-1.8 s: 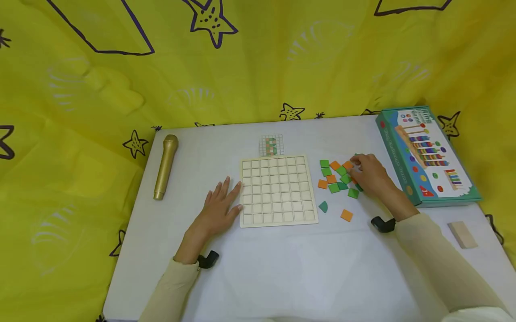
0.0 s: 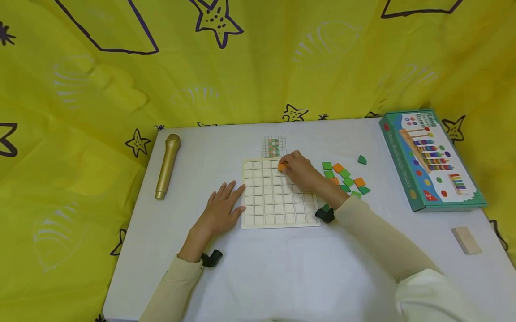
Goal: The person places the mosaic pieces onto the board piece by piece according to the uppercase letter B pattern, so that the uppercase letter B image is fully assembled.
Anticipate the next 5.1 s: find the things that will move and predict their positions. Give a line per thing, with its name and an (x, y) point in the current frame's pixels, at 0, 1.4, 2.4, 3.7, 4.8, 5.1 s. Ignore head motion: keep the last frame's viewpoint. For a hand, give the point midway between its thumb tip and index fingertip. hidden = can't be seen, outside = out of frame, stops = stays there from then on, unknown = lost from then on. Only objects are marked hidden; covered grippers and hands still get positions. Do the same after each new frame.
orange square tile: (281, 167) (267, 173) stops
green square tile: (327, 165) (327, 165) (324, 162) (314, 156) (277, 171) (275, 173)
right hand: (286, 166) (278, 169) (330, 159) (317, 155) (279, 172) (279, 174)

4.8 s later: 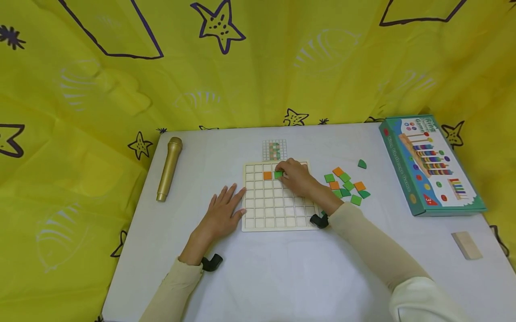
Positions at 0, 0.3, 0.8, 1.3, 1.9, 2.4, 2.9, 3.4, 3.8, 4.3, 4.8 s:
teal quarter-circle tile: (362, 165) (362, 165) (362, 165) (362, 165) (362, 163) (362, 163) (343, 159) (295, 172) (286, 174) stops
right hand: (280, 175) (280, 177) (291, 172) (354, 156) (366, 163) (367, 162) (347, 159) (299, 172) (289, 175) (289, 178) (338, 167)

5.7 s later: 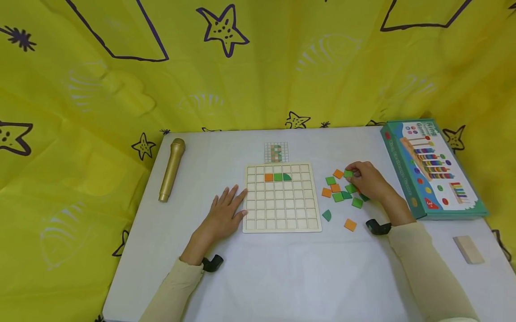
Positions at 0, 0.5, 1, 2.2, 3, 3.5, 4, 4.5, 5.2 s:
green square tile: (348, 174) (345, 167) (301, 171) (269, 186) stops
orange square tile: (338, 174) (338, 174) (338, 174) (338, 174) (339, 172) (340, 171) (339, 172) (309, 178) (287, 185)
right hand: (352, 174) (349, 168) (305, 171) (273, 189) (340, 167) (345, 172) (344, 172) (312, 177) (290, 187)

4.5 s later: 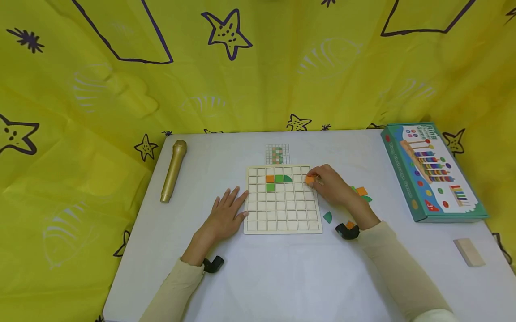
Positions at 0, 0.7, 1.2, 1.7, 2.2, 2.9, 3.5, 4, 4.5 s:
orange square tile: (310, 180) (289, 187) stops
orange square tile: (361, 191) (361, 191) (361, 191) (361, 191) (361, 191) (358, 183) (348, 176) (335, 173) (287, 188)
right hand: (313, 179) (291, 189) (293, 189) (340, 188) (371, 192) (363, 183) (352, 176) (339, 173) (289, 189)

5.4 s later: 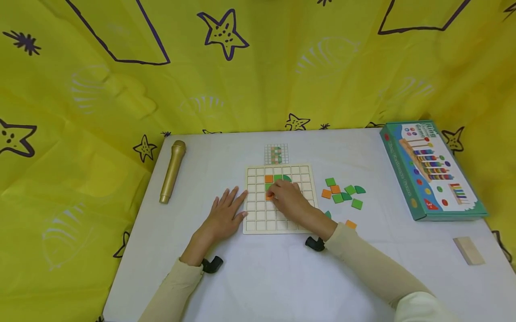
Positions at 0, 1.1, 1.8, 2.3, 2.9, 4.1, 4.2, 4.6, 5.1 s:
green square tile: (331, 182) (326, 178) (321, 177) (305, 179) (281, 194) stops
right hand: (273, 199) (329, 179) (325, 177) (308, 178) (284, 198) (348, 183) (359, 186) (363, 191) (366, 189)

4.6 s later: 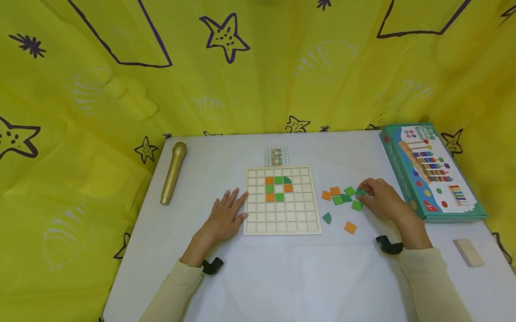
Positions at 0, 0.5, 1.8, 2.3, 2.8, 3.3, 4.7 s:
teal quarter-circle tile: (360, 192) (361, 190) (319, 189) (290, 194) stops
right hand: (363, 193) (366, 191) (322, 191) (292, 200) (292, 201) (297, 197) (354, 185)

